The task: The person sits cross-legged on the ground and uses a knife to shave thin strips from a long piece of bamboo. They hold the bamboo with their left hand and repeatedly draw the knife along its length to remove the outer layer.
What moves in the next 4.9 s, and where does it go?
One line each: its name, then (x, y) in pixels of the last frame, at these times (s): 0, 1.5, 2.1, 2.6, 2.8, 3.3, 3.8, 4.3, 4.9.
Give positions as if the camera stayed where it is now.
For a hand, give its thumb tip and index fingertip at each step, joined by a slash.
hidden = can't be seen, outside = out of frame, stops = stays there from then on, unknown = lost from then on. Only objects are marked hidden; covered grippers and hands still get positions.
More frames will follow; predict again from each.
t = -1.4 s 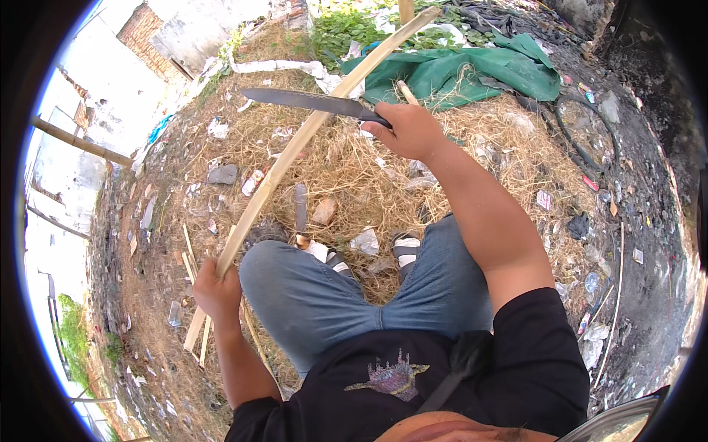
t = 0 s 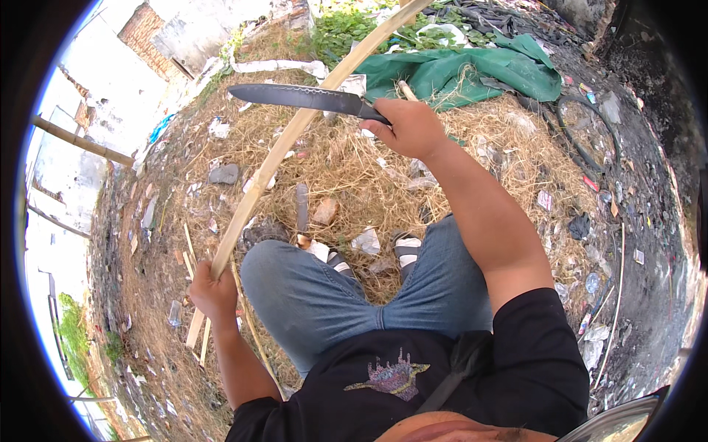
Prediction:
long pale bamboo strip: (277, 155) (292, 168) (288, 163) (290, 169) (288, 166) (290, 157) (274, 152) (284, 157) (287, 154)
large black-handled knife: (319, 99) (395, 59) (366, 74) (310, 123) (402, 65) (333, 98) (319, 98) (307, 121) (355, 74)
left hand: (217, 266)/(217, 272) (224, 272)/(221, 278) (225, 277)/(223, 283) (231, 269)/(226, 276) (222, 274)/(218, 281) (237, 252)/(233, 258) (237, 242)/(234, 249) stops
right hand: (364, 123)/(386, 117) (407, 93)/(421, 103) (393, 107)/(407, 111) (364, 127)/(385, 125) (409, 93)/(421, 103) (369, 125)/(386, 123) (363, 127)/(382, 122) (351, 139)/(370, 131) (378, 110)/(395, 113)

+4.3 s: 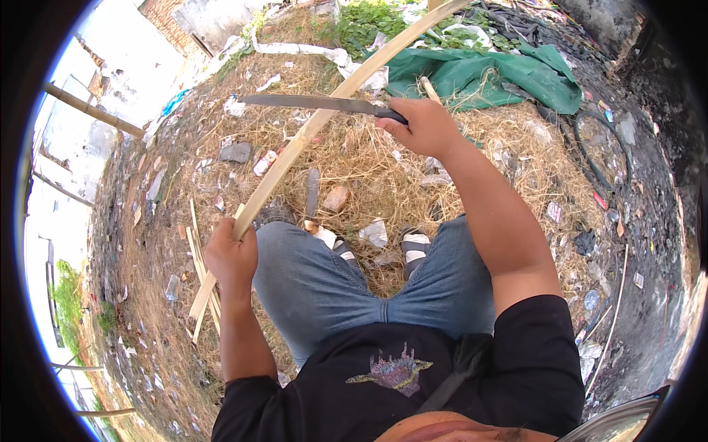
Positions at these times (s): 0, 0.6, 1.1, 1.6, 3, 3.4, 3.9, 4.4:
large black-handled knife: (330, 104) (382, 62) (316, 112) (327, 105) (327, 102) (309, 119) (349, 100) (318, 106)
left hand: (244, 222)/(238, 226) (247, 224)/(242, 228) (251, 218)/(245, 223) (252, 213)/(246, 221) (256, 217)/(251, 219) (255, 220)/(250, 224) (254, 220)/(248, 225) (253, 210)/(247, 219)
right hand: (373, 127)/(392, 122) (402, 101)/(418, 106) (365, 129)/(387, 123) (363, 127)/(384, 121) (369, 127)/(389, 124) (362, 127)/(382, 123) (377, 126)/(395, 122) (360, 132)/(382, 123)

